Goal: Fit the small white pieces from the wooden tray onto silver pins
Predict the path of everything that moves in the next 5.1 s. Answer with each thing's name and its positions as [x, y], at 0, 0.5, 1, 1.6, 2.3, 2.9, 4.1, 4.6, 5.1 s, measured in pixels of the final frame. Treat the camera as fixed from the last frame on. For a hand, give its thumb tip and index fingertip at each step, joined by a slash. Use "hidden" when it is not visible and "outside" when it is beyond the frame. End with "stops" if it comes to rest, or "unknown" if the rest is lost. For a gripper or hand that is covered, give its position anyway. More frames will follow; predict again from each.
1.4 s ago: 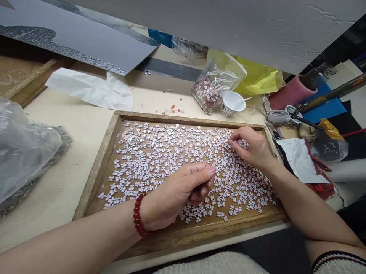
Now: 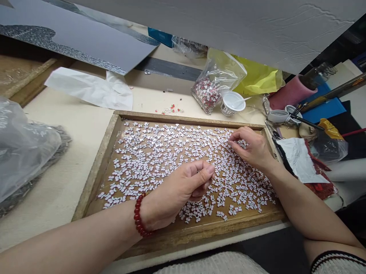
left hand: [218, 165]/[207, 183] [221, 169]/[209, 186] [224, 174]/[214, 185] [221, 169]/[209, 182] [219, 167]/[209, 181] stops

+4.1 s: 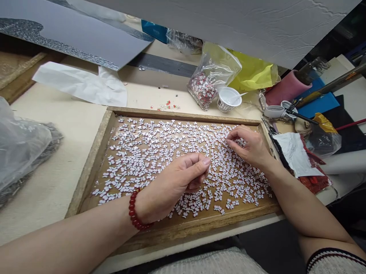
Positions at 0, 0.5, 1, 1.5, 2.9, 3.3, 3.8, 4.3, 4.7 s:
bunch of silver pins: hidden hidden hidden hidden [186, 180] [191, 179] [190, 176] [196, 170] [192, 187]
left hand: [214, 159]/[203, 177] [214, 159]/[203, 176] [214, 159]/[202, 176] [213, 157]/[200, 180] [204, 152]/[192, 179] [210, 159]/[202, 178] [208, 157]/[202, 175] [219, 169]/[206, 180] [216, 162]/[212, 177]
right hand: [230, 140]/[230, 143] [229, 141]/[230, 143] [229, 140]/[230, 142] [237, 137]/[238, 139] [223, 133]/[222, 136] [221, 134]/[220, 137] [222, 135]/[223, 135] [218, 173]/[217, 172] [223, 155]/[224, 158]

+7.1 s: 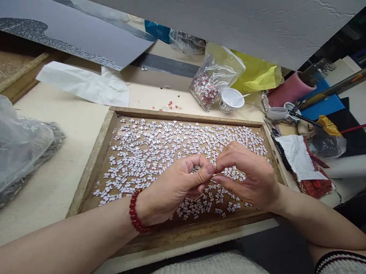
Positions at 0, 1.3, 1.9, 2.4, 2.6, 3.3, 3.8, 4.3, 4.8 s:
bunch of silver pins: [195, 170] [195, 183] [195, 182] [196, 169] [196, 171] [197, 187] [196, 189] [194, 178] [194, 179]
left hand: [219, 165]/[207, 178] [213, 157]/[205, 182] [215, 159]/[205, 181] [219, 164]/[208, 175] [219, 165]/[209, 175] [218, 170]/[218, 177] [220, 166]/[218, 188] [208, 158]/[212, 168] [207, 162]/[215, 157]
right hand: [214, 180]/[216, 176] [222, 137]/[222, 140] [222, 138]/[222, 140] [218, 177]/[217, 175] [219, 172]/[219, 172] [216, 140]/[216, 143] [212, 141]/[214, 144] [214, 158]/[213, 154] [206, 172]/[205, 175]

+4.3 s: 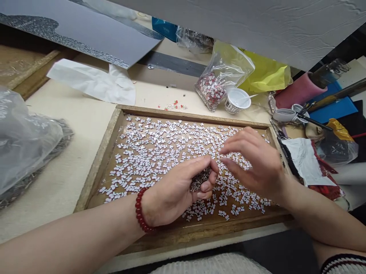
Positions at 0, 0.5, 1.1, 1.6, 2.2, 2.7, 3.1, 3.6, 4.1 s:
bunch of silver pins: [200, 180] [199, 180] [200, 170] [202, 170] [202, 183] [202, 185] [201, 186] [200, 182] [199, 174]
left hand: [214, 159]/[218, 170] [212, 164]/[221, 159] [223, 166]/[221, 172] [226, 170]/[218, 174] [219, 164]/[221, 172] [220, 163]/[220, 180] [220, 164]/[220, 181] [215, 162]/[219, 179] [207, 157]/[216, 154]
right hand: [220, 160]/[219, 156] [212, 174]/[210, 177] [224, 169]/[222, 169] [222, 180]/[225, 179] [233, 155]/[230, 157] [222, 139]/[221, 142] [223, 138]/[222, 141] [225, 147]/[223, 147] [207, 179]/[207, 169]

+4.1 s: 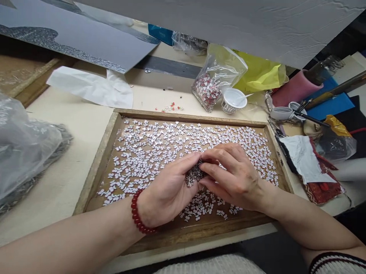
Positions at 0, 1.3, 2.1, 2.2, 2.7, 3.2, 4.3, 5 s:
bunch of silver pins: [195, 174] [203, 183] [203, 185] [203, 185] [204, 185] [204, 188] [201, 186] [201, 185]
left hand: [203, 157]/[212, 154] [215, 165]/[223, 171] [218, 169]/[224, 178] [218, 168]/[223, 179] [218, 170]/[220, 180] [221, 173]/[223, 180] [220, 169]/[219, 181] [220, 171]/[218, 181]
right hand: [204, 179]/[203, 169] [217, 173]/[216, 178] [219, 173]/[217, 175] [219, 173]/[217, 175] [218, 172]/[217, 173] [219, 173]/[221, 174] [216, 174]/[216, 174] [217, 174]/[216, 175]

